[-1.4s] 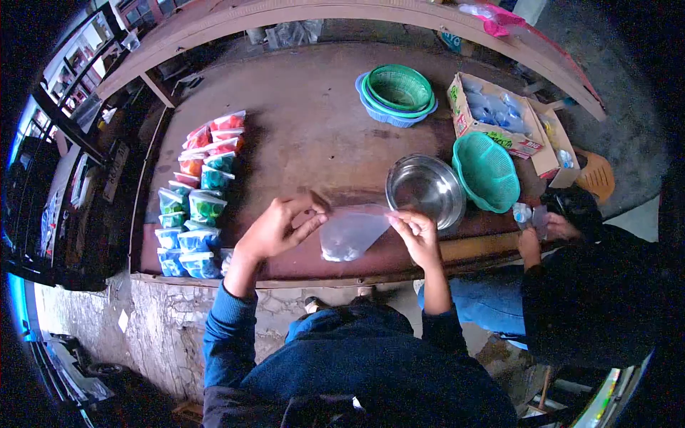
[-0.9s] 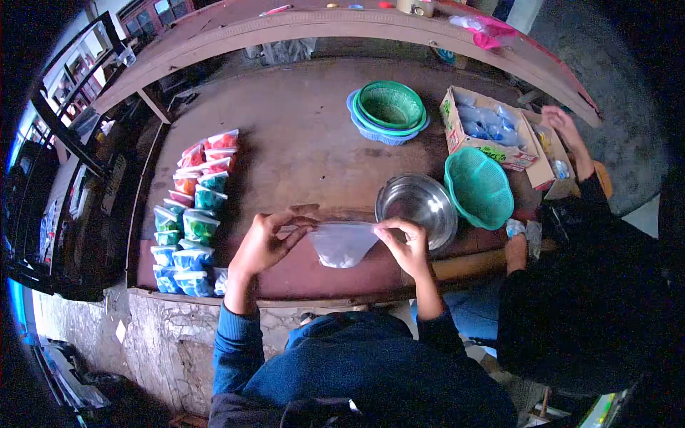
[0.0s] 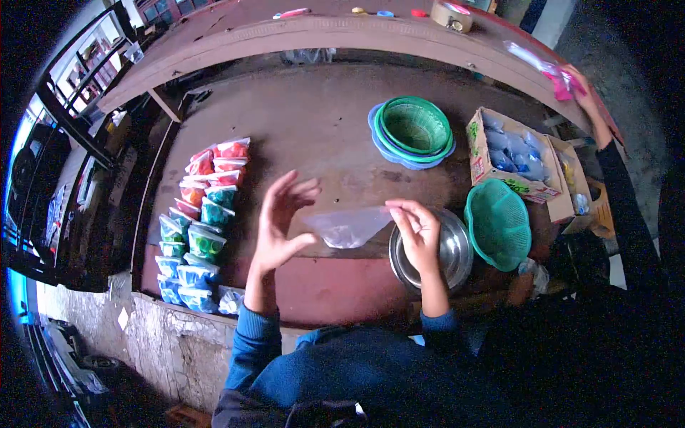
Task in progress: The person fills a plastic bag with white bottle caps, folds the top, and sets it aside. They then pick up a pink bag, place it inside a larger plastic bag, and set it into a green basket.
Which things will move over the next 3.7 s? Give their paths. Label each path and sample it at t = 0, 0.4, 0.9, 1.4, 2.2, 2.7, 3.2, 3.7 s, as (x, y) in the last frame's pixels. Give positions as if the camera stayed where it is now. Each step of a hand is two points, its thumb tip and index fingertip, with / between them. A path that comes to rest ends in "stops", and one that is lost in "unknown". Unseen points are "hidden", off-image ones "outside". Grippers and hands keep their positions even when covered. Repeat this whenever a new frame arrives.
clear zip bag with white bottle caps: (347, 226) (346, 223) (349, 259) (348, 292) (357, 278) (333, 273) (318, 278) (325, 285)
left hand: (321, 230)/(299, 176) (326, 228)/(321, 211) (336, 303)/(335, 301) (333, 311)/(331, 308) (333, 302)/(334, 301) (314, 304)/(321, 303) (308, 306)/(309, 300) (313, 312)/(309, 318)
right hand: (394, 211)/(389, 204) (375, 222)/(374, 211) (356, 305)/(354, 284) (360, 310)/(359, 308) (366, 303)/(363, 309) (353, 300)/(349, 298) (347, 298)/(345, 289) (349, 303)/(350, 291)

